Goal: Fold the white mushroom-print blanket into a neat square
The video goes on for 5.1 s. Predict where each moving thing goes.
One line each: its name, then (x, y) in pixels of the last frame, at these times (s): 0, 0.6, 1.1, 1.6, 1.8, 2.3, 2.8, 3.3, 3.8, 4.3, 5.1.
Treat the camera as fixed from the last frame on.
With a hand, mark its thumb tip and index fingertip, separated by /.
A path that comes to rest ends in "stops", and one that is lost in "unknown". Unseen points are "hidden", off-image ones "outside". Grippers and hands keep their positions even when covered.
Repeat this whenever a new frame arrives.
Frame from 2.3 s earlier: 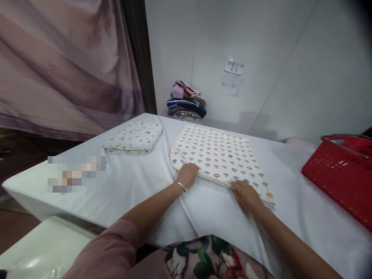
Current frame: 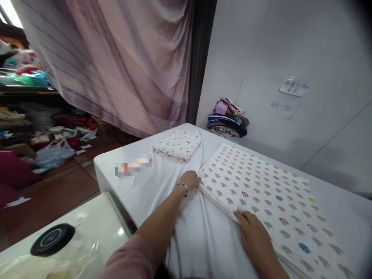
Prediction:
white mushroom-print blanket: (263, 192) (264, 188) (265, 189) (265, 194) (264, 192) (259, 187) (252, 184) stops
left hand: (201, 178)/(197, 181) (189, 176)/(182, 168) (164, 177)/(157, 168) (175, 175)/(172, 171) (195, 179)/(195, 179) (202, 182)/(202, 180) (200, 181)/(201, 179) (199, 180)/(202, 179) stops
right hand: (246, 226)/(234, 213) (242, 224)/(235, 213) (243, 224)/(233, 213) (240, 219)/(229, 208) (230, 212)/(221, 204) (204, 185)/(203, 184) (207, 179)/(205, 176) (200, 186)/(200, 181) (201, 185)/(202, 184) (200, 184)/(201, 183) (200, 182)/(199, 181)

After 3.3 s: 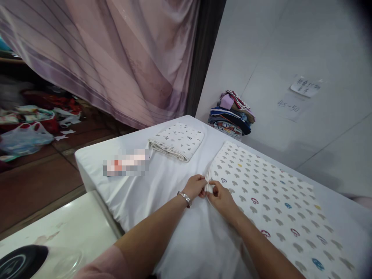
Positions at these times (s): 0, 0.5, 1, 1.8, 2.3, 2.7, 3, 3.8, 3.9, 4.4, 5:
white mushroom-print blanket: (271, 197) (272, 196) (271, 196) (272, 196) (273, 196) (274, 196) (274, 196) (274, 196) (273, 196) (274, 195) (265, 188)
left hand: (206, 184)/(209, 182) (205, 185)/(210, 182) (207, 185)/(210, 182) (205, 183)/(209, 181) (206, 185)/(211, 181) (210, 185)/(212, 181) (206, 185)/(208, 179) (207, 181)/(206, 176) (206, 182)/(206, 176) (204, 182)/(204, 175) (207, 180)/(203, 171)
right hand: (209, 192)/(208, 185) (210, 190)/(210, 189) (208, 189)/(209, 188) (209, 188)/(207, 185) (210, 189)/(208, 185) (211, 189)/(208, 184) (215, 189)/(210, 183) (210, 192)/(206, 186) (210, 192)/(206, 188) (210, 194)/(205, 192) (235, 222)/(229, 217)

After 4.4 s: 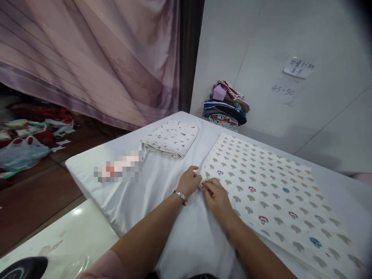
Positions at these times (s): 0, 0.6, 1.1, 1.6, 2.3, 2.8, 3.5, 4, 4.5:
white mushroom-print blanket: (268, 183) (260, 177) (256, 175) (254, 175) (260, 180) (264, 182) (274, 188) stops
left hand: (199, 177)/(199, 170) (202, 175)/(198, 167) (204, 174)/(198, 165) (204, 172)/(197, 165) (203, 175)/(199, 165) (203, 176)/(200, 168) (244, 218)/(244, 213) (244, 214)/(240, 215) (245, 220)/(242, 217)
right hand: (205, 188)/(200, 187) (232, 212)/(225, 209) outside outside outside (335, 264)/(328, 264) (275, 239)/(267, 237) (277, 237)/(265, 233) (275, 239)/(266, 234)

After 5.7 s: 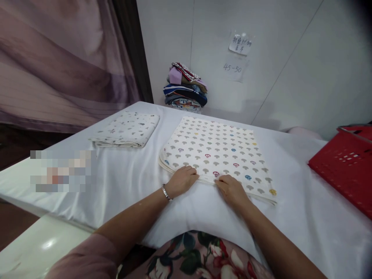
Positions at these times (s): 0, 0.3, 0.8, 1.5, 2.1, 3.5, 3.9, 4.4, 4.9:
left hand: (198, 178)/(197, 180) (196, 180)/(198, 180) (192, 177)/(198, 177) (190, 176)/(195, 180) (188, 175)/(195, 179) (194, 178)/(199, 178) (207, 185)/(209, 183) (222, 185)/(221, 187) (217, 185)/(223, 189)
right hand: (219, 184)/(215, 185) (221, 186)/(214, 183) (224, 186)/(215, 180) (221, 186)/(213, 181) (261, 194)/(250, 186) (253, 196)/(247, 189) (244, 193)/(238, 190) (245, 190)/(238, 188) (246, 189)/(241, 188)

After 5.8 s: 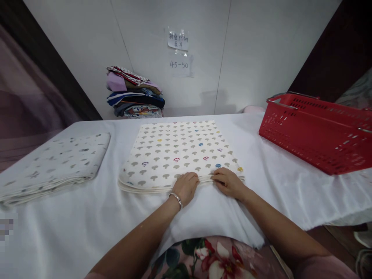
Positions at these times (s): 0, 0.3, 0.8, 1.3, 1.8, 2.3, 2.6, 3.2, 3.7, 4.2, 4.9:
right hand: (216, 182)/(210, 180) (216, 181)/(213, 182) (217, 181)/(215, 183) (217, 179)/(214, 182) (217, 179)/(214, 182) (215, 184)/(213, 183) (215, 182)/(211, 179) (216, 183)/(211, 181) (229, 180)/(223, 178) (242, 180)/(235, 177) (245, 184)/(237, 180)

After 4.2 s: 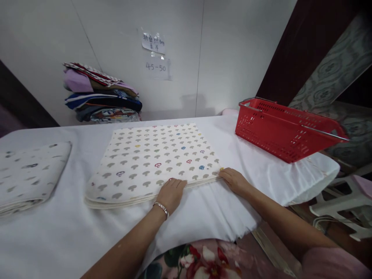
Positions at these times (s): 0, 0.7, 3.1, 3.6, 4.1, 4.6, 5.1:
white mushroom-print blanket: (156, 157) (156, 158) (167, 159) stops
left hand: (179, 189)/(187, 184) (181, 190)/(186, 189) (161, 195)/(162, 190) (98, 210)/(107, 205) (107, 214)/(114, 213) (108, 216)/(115, 212) (109, 211)/(114, 208)

